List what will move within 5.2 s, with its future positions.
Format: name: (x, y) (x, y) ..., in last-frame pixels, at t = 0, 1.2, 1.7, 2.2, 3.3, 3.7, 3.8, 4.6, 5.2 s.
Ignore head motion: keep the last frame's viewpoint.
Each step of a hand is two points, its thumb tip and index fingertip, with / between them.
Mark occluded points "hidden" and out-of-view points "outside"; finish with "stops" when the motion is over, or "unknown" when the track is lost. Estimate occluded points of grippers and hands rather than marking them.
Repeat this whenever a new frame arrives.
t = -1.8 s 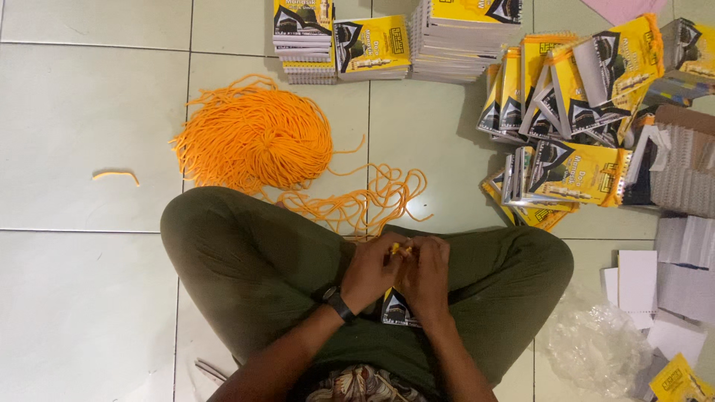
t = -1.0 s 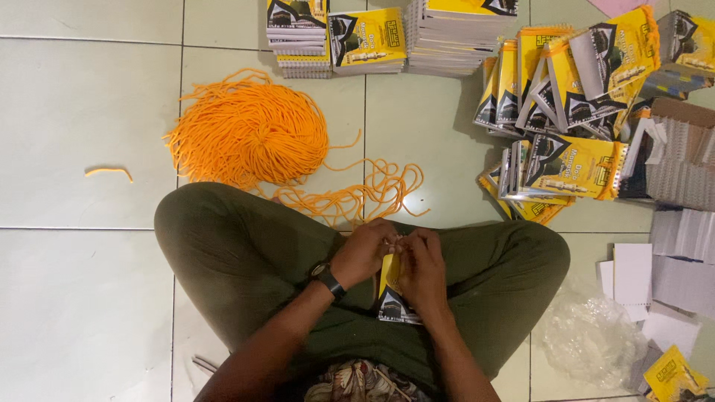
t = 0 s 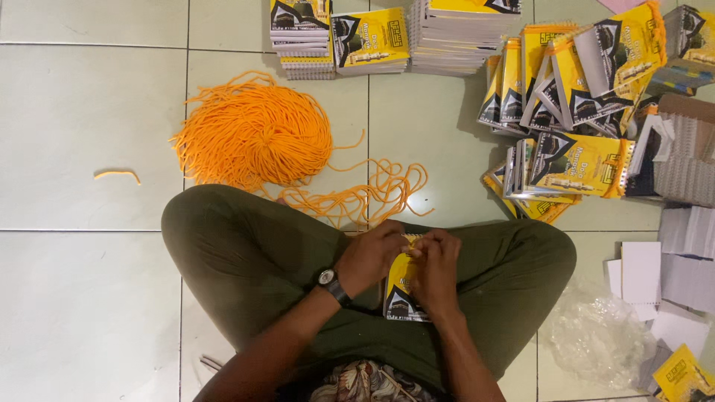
yellow spiral-bound booklet: (407, 278) (416, 238) (541, 106) (445, 153) (472, 106) stops
yellow spiral-bound booklet: (301, 6) (301, 6) (301, 6) (301, 6) (301, 6) (301, 6) outside (262, 24) (393, 169)
orange cord: hidden hidden hidden (391, 198) (400, 206) (407, 198) (401, 197) (410, 184) (400, 209)
left hand: (403, 247)/(408, 242) (393, 196)/(397, 178) (350, 201)/(348, 192) (374, 182)/(377, 179) (458, 144)/(450, 128) (374, 52)/(365, 12) (353, 36)/outside (290, 28)/(275, 16) (399, 179)/(404, 142)
right hand: (418, 260)/(418, 249) (445, 239)/(451, 227) (521, 153)/(532, 148) (434, 195)/(433, 187) (419, 207)/(421, 202) (424, 185)/(412, 179) (422, 184)/(414, 178) (444, 165)/(440, 158) (471, 153)/(471, 150)

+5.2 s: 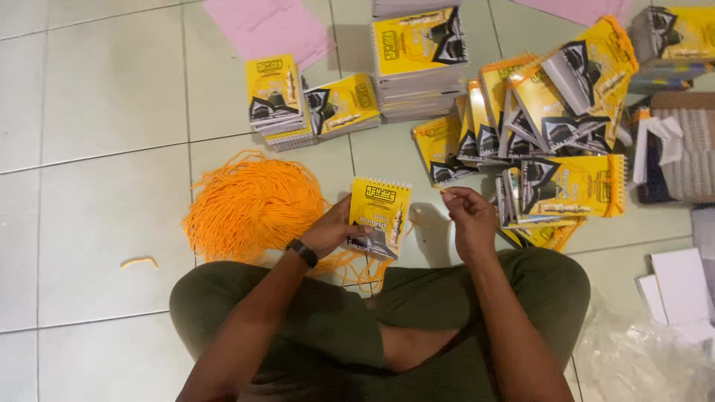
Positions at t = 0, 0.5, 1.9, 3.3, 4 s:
orange cord: (385, 259) (383, 261) (375, 269) stops
right hand: (445, 194)/(445, 190) (429, 204)/(429, 203) (436, 201)/(429, 182) (433, 206)/(423, 191) (394, 227)/(418, 186)

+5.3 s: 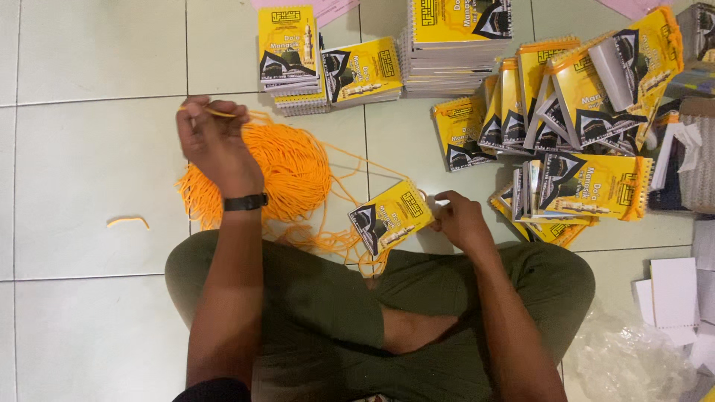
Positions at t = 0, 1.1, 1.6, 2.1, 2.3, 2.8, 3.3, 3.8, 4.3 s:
yellow spiral-bound booklet: (391, 218) (376, 208) stops
orange cord: (335, 150) (415, 203) (418, 200) (409, 201) (411, 200) (413, 198) (420, 206) (420, 198) (421, 195)
left hand: (193, 105)/(206, 104) (414, 206)/(423, 205) (414, 197)/(420, 195) (381, 168)/(387, 163) (372, 161)/(378, 155) (384, 170)/(390, 166) (421, 233)/(421, 234) (418, 208)/(414, 197) (416, 197)/(422, 196)
right hand: (440, 218)/(436, 201) (425, 198)/(429, 189) (415, 207)/(415, 201) (419, 221)/(424, 218) (422, 227)/(430, 225) (431, 222)/(433, 215) (422, 230)/(420, 220) (436, 193)/(439, 191) (424, 206)/(425, 207)

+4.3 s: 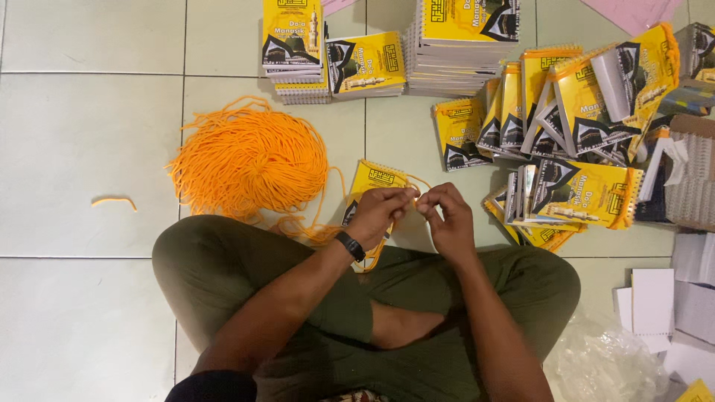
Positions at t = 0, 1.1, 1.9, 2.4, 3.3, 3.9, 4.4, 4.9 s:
yellow spiral-bound booklet: (374, 193) (374, 193) (374, 193) (374, 193) (374, 193) (374, 193) (384, 227) (362, 201)
orange cord: (417, 191) (421, 196) (418, 190) (418, 193) (422, 195) (444, 223) (504, 238) (509, 223)
left hand: (412, 193)/(417, 193) (419, 202)/(423, 196) (420, 205)/(417, 200) (411, 201)/(411, 198) (418, 214)/(419, 208) (442, 244)/(443, 203) (399, 216)/(393, 180) (361, 166)/(349, 147)
right hand: (419, 203)/(421, 203) (424, 199)/(426, 200) (424, 200)/(423, 206) (418, 204)/(418, 200) (423, 204)/(421, 211) (465, 208)/(454, 224) (685, 289)/(682, 263) outside

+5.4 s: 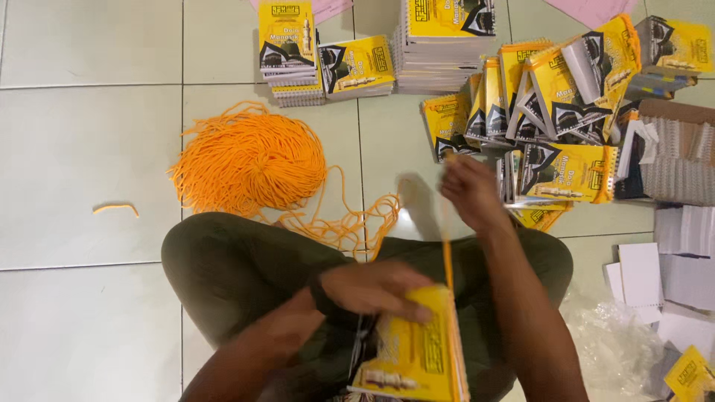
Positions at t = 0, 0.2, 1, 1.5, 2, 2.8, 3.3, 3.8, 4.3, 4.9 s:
yellow spiral-bound booklet: (409, 344) (398, 344) (414, 327) (379, 310) (387, 302) (390, 304) (391, 308) (391, 304) (389, 296) (429, 250)
orange cord: (447, 257) (413, 243) (433, 283) (378, 260) (376, 267) (378, 261) (377, 264) (385, 261) (382, 254) (431, 211)
left hand: (429, 321)/(423, 329) (432, 329)/(424, 336) (424, 297)/(417, 303) (381, 272)/(384, 245) (380, 272)/(383, 257) (378, 268)/(374, 253) (372, 269)/(378, 258) (375, 268)/(381, 261) (373, 259)/(376, 252) (390, 227)/(383, 206)
right hand: (453, 165)/(460, 176) (392, 129)/(389, 134) (408, 238)/(412, 238) (383, 265)/(383, 253) (383, 269)/(381, 263) (383, 262)/(377, 255) (380, 263)/(377, 256) (394, 264)/(399, 259) (378, 268)/(378, 267) (450, 249)/(451, 242)

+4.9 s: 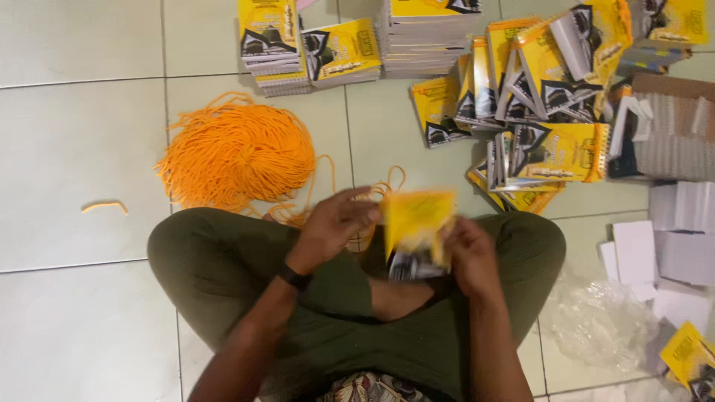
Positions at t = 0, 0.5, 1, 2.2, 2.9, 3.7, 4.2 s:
yellow spiral-bound booklet: (419, 234) (577, 144) stops
yellow spiral-bound booklet: (268, 25) (268, 25) (268, 25) (268, 25) (268, 25) (270, 82) (368, 131)
orange cord: (420, 195) (620, 138) stops
orange cord: (385, 184) (385, 184) (384, 213) (450, 246) (418, 173) (431, 202) (435, 226)
left hand: (376, 213)/(370, 192) (333, 213)/(328, 199) (348, 225)/(347, 219) (355, 216)/(358, 211) (336, 90)/(340, 91) (283, 100)/(261, 75) (364, 145)/(360, 128)
right hand: (439, 233)/(440, 226) (516, 185)/(538, 184) (409, 223)/(400, 207) (407, 228)/(390, 203) (406, 202)/(401, 197) (419, 193)/(413, 193) (423, 191)/(417, 187)

